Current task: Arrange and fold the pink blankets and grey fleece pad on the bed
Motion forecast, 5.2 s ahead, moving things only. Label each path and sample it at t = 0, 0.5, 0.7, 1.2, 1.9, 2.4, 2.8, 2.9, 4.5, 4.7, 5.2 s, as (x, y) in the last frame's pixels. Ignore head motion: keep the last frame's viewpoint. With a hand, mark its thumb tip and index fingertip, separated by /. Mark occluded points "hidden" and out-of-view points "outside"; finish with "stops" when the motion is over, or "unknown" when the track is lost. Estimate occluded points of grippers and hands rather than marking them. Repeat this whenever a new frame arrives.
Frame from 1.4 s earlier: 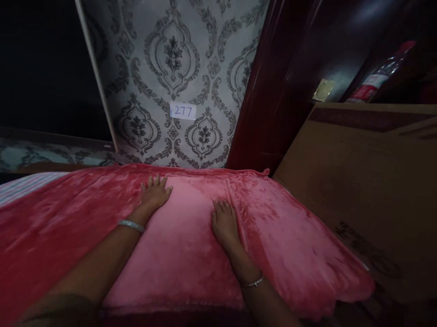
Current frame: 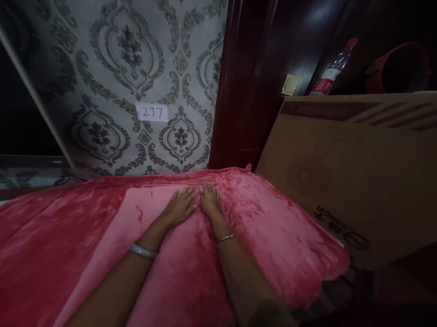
left hand: (193, 202)/(195, 190) (167, 194)/(160, 185) (180, 194)/(179, 186) (200, 210)/(200, 198) (154, 205)/(153, 192) (197, 246)/(200, 224) (118, 231)/(116, 216) unknown
right hand: (203, 195)/(203, 184) (203, 196)/(202, 186) (203, 193)/(202, 185) (203, 192)/(202, 186) (205, 189)/(204, 181) (201, 204)/(200, 192) (201, 203)/(199, 192) (201, 202)/(199, 192) (232, 194)/(223, 187) (229, 193)/(220, 187) (222, 191)/(215, 186)

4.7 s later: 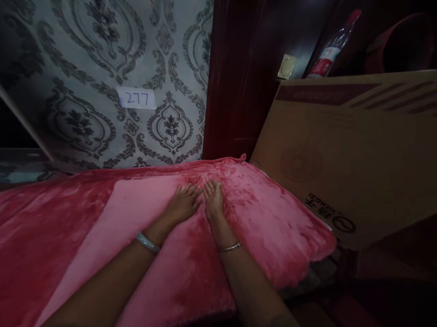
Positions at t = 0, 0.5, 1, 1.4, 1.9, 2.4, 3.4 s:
left hand: (201, 200)/(202, 190) (195, 196)/(194, 185) (161, 183)/(156, 176) (200, 225)/(201, 205) (131, 225)/(130, 208) (177, 270)/(187, 237) (113, 270)/(117, 238)
right hand: (221, 184)/(213, 178) (215, 182)/(208, 177) (215, 182)/(208, 177) (216, 182)/(207, 177) (216, 183)/(207, 177) (216, 183)/(207, 178) (198, 187)/(197, 178)

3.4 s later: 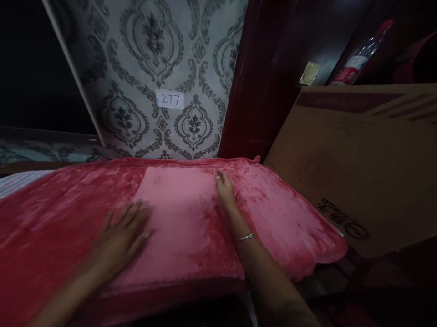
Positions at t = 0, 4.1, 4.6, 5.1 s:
small folded pink blanket: (179, 223) hidden (315, 194) hidden

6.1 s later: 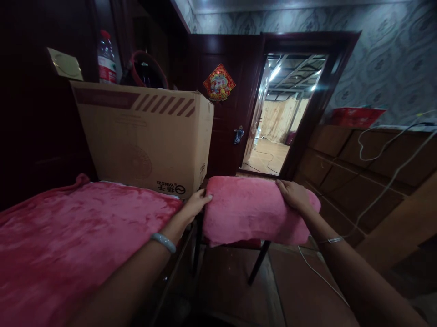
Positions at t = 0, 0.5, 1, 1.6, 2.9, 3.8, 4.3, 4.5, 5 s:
small folded pink blanket: (258, 211) (265, 217) (210, 226) hidden hidden hidden hidden hidden hidden
large pink fleece blanket: (68, 245) (68, 245) (68, 245) (68, 245) hidden outside outside outside outside
left hand: (213, 197)/(213, 192) (126, 232)/(133, 224) outside unknown
right hand: (277, 182)/(277, 189) (235, 186)/(236, 182) (79, 305)/(72, 279) outside outside unknown

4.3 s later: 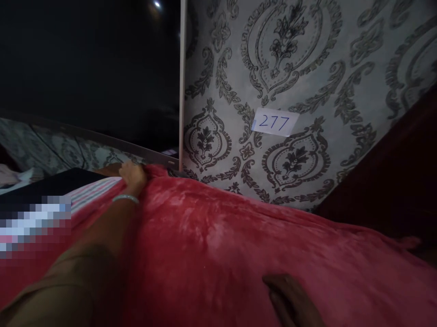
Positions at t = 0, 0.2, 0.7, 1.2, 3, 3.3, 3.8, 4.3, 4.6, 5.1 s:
large pink fleece blanket: (215, 259) (215, 261) (222, 266) (222, 266) hidden outside outside stops
left hand: (140, 169)/(139, 171) (137, 165)/(134, 168) (159, 190)/(156, 186) (92, 288)/(109, 258) unknown

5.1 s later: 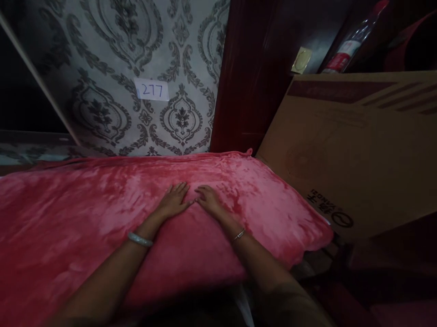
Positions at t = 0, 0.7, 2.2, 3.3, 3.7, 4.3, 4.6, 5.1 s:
right hand: (195, 198)/(192, 189) (195, 194)/(193, 195) (206, 190)/(202, 186) (224, 187)/(227, 180) (246, 183)/(250, 178) (222, 181)/(223, 172) stops

